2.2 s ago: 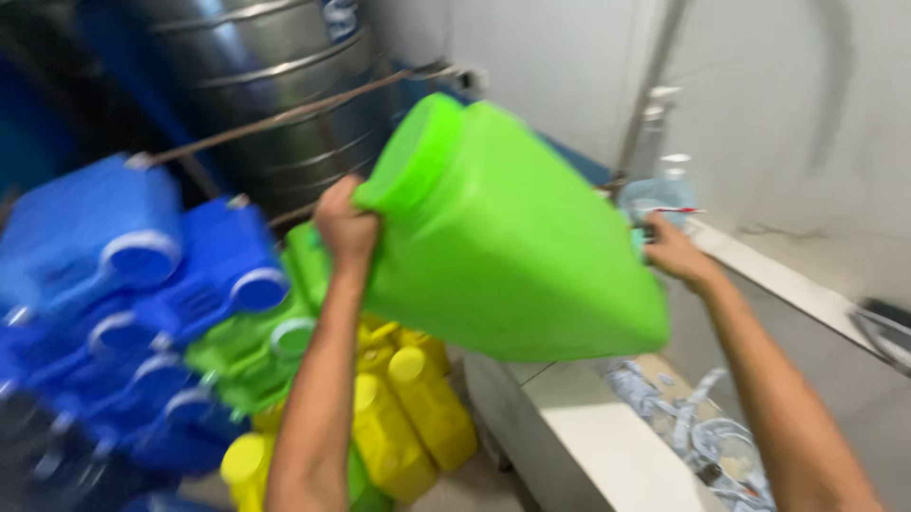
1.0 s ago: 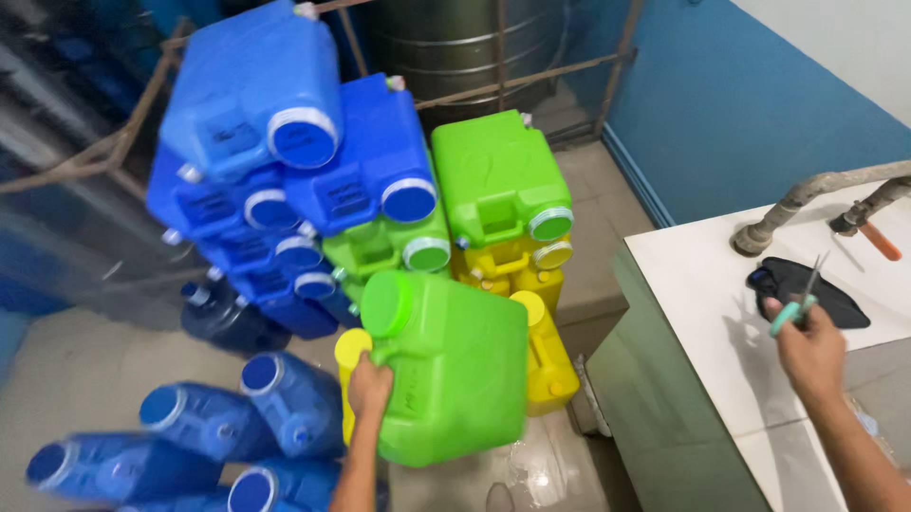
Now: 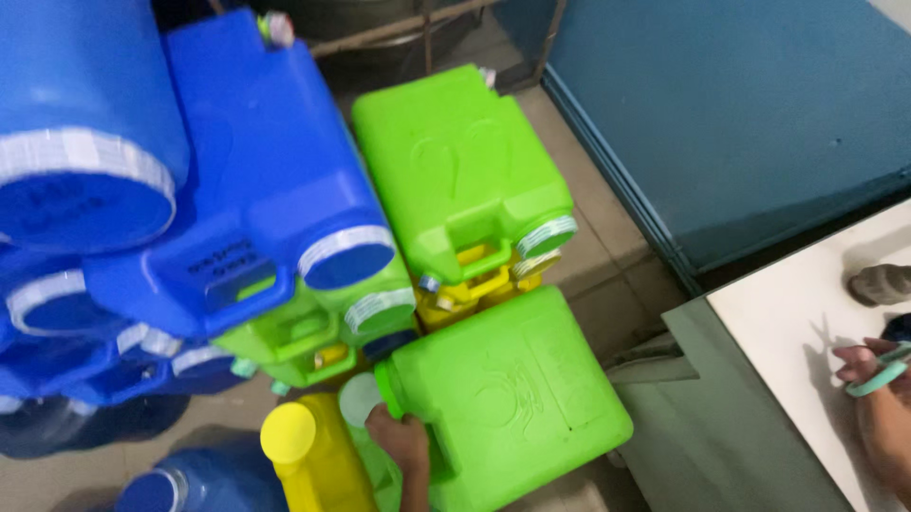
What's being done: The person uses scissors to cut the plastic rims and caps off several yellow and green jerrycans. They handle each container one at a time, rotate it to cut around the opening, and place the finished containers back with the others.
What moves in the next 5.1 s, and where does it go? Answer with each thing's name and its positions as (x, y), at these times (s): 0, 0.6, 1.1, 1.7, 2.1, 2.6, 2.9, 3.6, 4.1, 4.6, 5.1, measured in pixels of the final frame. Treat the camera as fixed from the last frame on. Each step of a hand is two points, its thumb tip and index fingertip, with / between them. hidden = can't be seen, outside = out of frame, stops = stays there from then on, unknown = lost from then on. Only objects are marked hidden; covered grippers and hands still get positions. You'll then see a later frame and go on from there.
green jerrycan with green small cap: (505, 401) outside stops
green jerrycan with blue small cap: (458, 171) (478, 188) hidden hidden hidden hidden hidden hidden hidden hidden hidden
scissors with mint handles: (883, 373) (823, 362) (840, 321) outside outside outside outside outside outside outside outside
large white plastic cap seal: (547, 235) (542, 233) outside outside outside outside outside outside outside (887, 412) hidden
small white plastic cap seal: (430, 283) (416, 295) outside outside outside outside outside outside outside outside outside
left hand: (410, 404)/(394, 392) (491, 265)/(479, 251) (721, 372)/(691, 325) outside outside outside outside outside outside outside outside
right hand: (862, 351)/(864, 353) (792, 362)/(797, 358) (816, 322)/(800, 322) outside outside outside outside outside outside outside outside

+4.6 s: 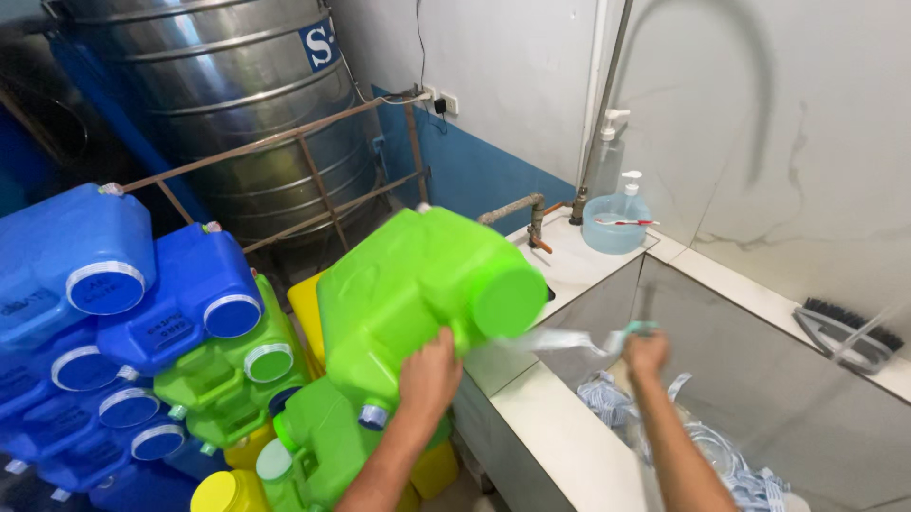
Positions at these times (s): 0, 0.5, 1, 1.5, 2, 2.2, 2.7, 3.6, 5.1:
green jerrycan with blue small cap: (417, 302) (285, 244) (375, 248) (380, 240) (383, 241) (380, 242) (388, 242) (359, 257) (488, 282)
scissors with mint handles: (643, 321) (714, 320) (536, 383) (514, 368) (519, 369) (509, 376) (513, 369) (489, 378) (597, 252)
small white plastic cap seal: (373, 415) (369, 362) (479, 313) (469, 322) (466, 326) (467, 324) (465, 327) (432, 344) (512, 228)
left hand: (451, 355)/(442, 346) (314, 270)/(296, 267) (408, 239)/(402, 239) (401, 236)/(400, 239) (402, 239)/(402, 241) (398, 236)/(399, 238) (400, 238)/(400, 239) (355, 261)/(354, 267) (471, 156)/(473, 160)
right hand: (634, 330)/(642, 331) (705, 326)/(703, 324) (547, 384)/(537, 415) (531, 360)/(515, 408) (534, 361)/(516, 411) (522, 367)/(511, 415) (528, 364)/(512, 409) (510, 366)/(497, 419) (606, 249)/(632, 288)

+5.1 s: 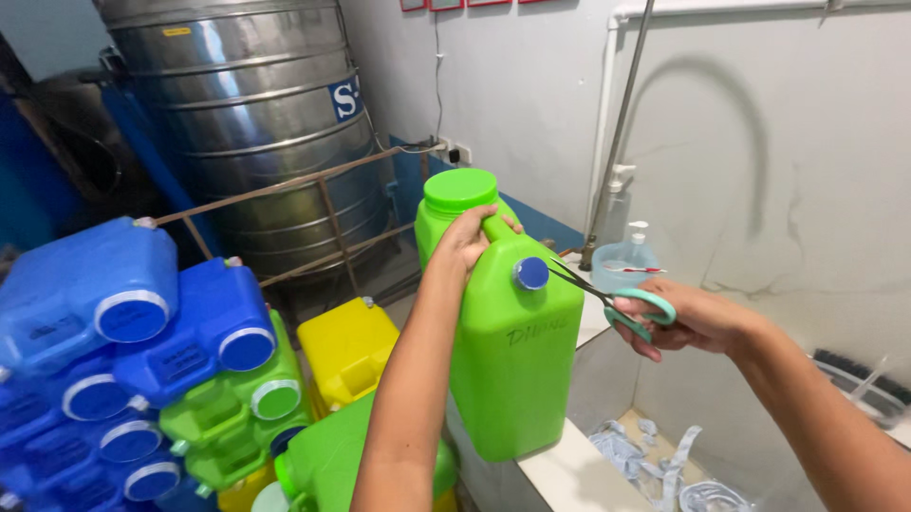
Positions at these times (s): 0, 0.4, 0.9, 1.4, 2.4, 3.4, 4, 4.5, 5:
green jerrycan with blue small cap: (505, 324) (531, 308) (532, 304) (500, 280) (503, 292) (485, 298) (488, 301) (485, 301) (496, 291)
scissors with mint handles: (612, 300) (625, 271) (604, 263) (626, 221) (619, 200) (644, 214) (551, 161) (715, 272) (744, 329)
small white plastic cap seal: (530, 273) (567, 263) (573, 263) (579, 229) (611, 212) (599, 220) (569, 205) (709, 295) hidden
left hand: (493, 206)/(495, 209) (526, 191)/(531, 196) (527, 193)/(534, 197) (493, 186)/(504, 193) (528, 196)/(531, 199) (501, 202)/(510, 204) (502, 199)/(508, 200) (505, 199)/(514, 202) (489, 280)/(491, 280)
right hand: (620, 297)/(646, 335) (633, 256)/(658, 305) (600, 245)/(627, 302) (614, 250)/(625, 227) (624, 221)/(634, 209) (617, 232)/(626, 222) (567, 175)/(574, 172) (716, 282)/(728, 283) (740, 342)/(763, 347)

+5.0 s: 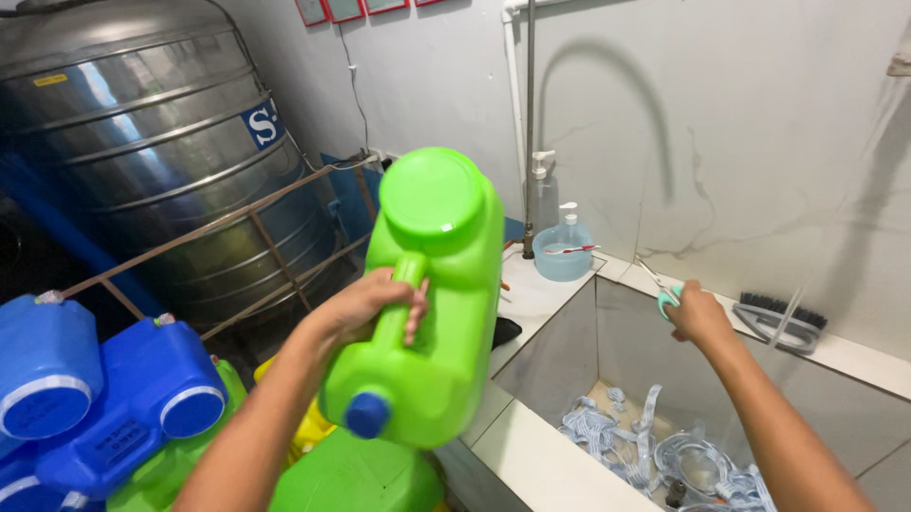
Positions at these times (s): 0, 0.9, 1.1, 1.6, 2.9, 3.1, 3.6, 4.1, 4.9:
green jerrycan with blue small cap: (424, 306) (360, 372) (360, 367) (362, 363) (358, 373) (356, 366) (359, 395) outside outside
scissors with mint handles: (665, 292) (534, 400) (535, 399) (540, 397) (523, 412) (529, 374) (548, 368) (584, 364) hidden
left hand: (415, 297)/(418, 296) (275, 321)/(255, 328) (279, 315)/(261, 322) (291, 312)/(270, 322) (278, 324)/(260, 330) (279, 323)/(261, 330) (266, 341)/(246, 353) outside outside
right hand: (664, 304)/(684, 304) (550, 417)/(552, 396) (549, 413)/(551, 394) (555, 411)/(556, 391) (531, 422)/(535, 412) (527, 389)/(533, 383) (544, 370)/(544, 370) (572, 373)/(585, 387) (465, 387)/(469, 393)

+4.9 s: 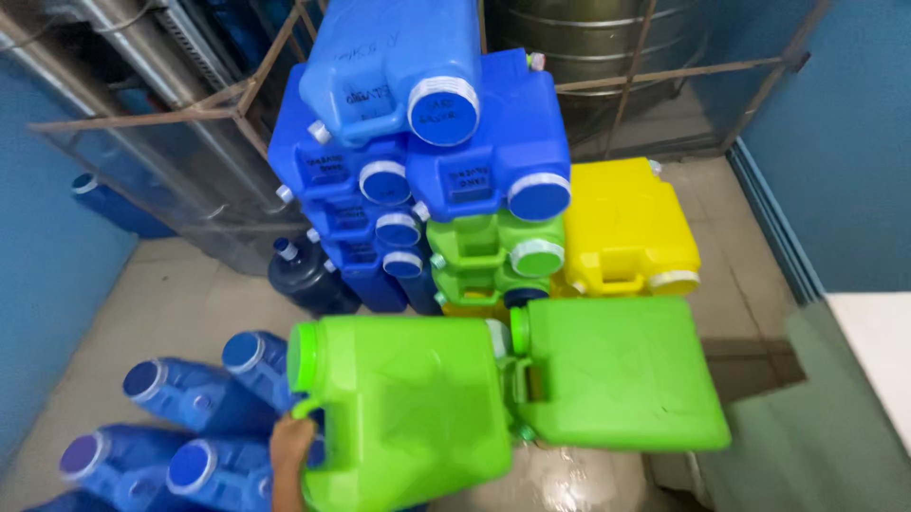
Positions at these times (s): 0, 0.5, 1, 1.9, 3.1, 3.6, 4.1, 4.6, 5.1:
green jerrycan with blue small cap: (406, 405) (450, 378) (447, 370) outside stops
yellow jerrycan: (626, 228) (626, 228) (626, 228) (623, 189) outside outside outside outside outside
scissors with mint handles: hidden hidden hidden (894, 235) outside outside outside outside outside
large white plastic cap seal: (675, 280) (675, 280) (675, 280) (676, 247) hidden outside hidden outside outside
left hand: (312, 418)/(305, 405) (368, 372)/(364, 370) (380, 352)/(365, 348) (622, 279)/(619, 268) outside outside outside outside outside

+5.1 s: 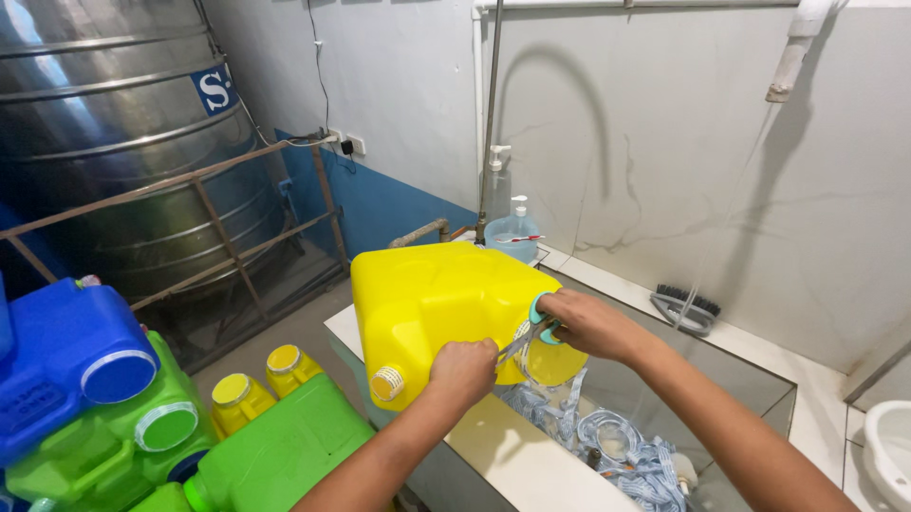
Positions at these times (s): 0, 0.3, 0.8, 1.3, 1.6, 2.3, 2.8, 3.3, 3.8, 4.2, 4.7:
yellow jerrycan: (455, 313) (455, 309) (446, 316) (400, 250) (419, 250) (405, 249) (413, 253) (394, 247) (404, 247) (418, 247) (420, 245)
scissors with mint handles: (532, 330) (525, 309) (601, 296) (664, 334) (614, 311) (535, 367) (538, 369) (528, 373) (516, 361) (529, 334) (514, 321)
large white plastic cap seal: (538, 351) (536, 348) (579, 347) (675, 411) hidden hidden hidden hidden hidden hidden hidden
left hand: (487, 370)/(482, 363) (482, 371)/(478, 366) (469, 373)/(460, 365) (381, 253)/(367, 248) (365, 212)/(364, 215) (442, 238)/(434, 233) (458, 250)/(448, 244) (436, 235)/(427, 230) (448, 242)/(438, 233) (462, 245)/(451, 240) (464, 245)/(454, 241)
right hand: (557, 335)/(547, 318) (546, 316)/(546, 301) (601, 306)/(613, 302) (657, 341)/(664, 353) (611, 322)/(613, 330) (544, 365)/(541, 402) (551, 359)/(536, 383) (544, 371)/(528, 408) (532, 354)/(512, 382) (519, 349)/(523, 328) (517, 336)/(514, 317)

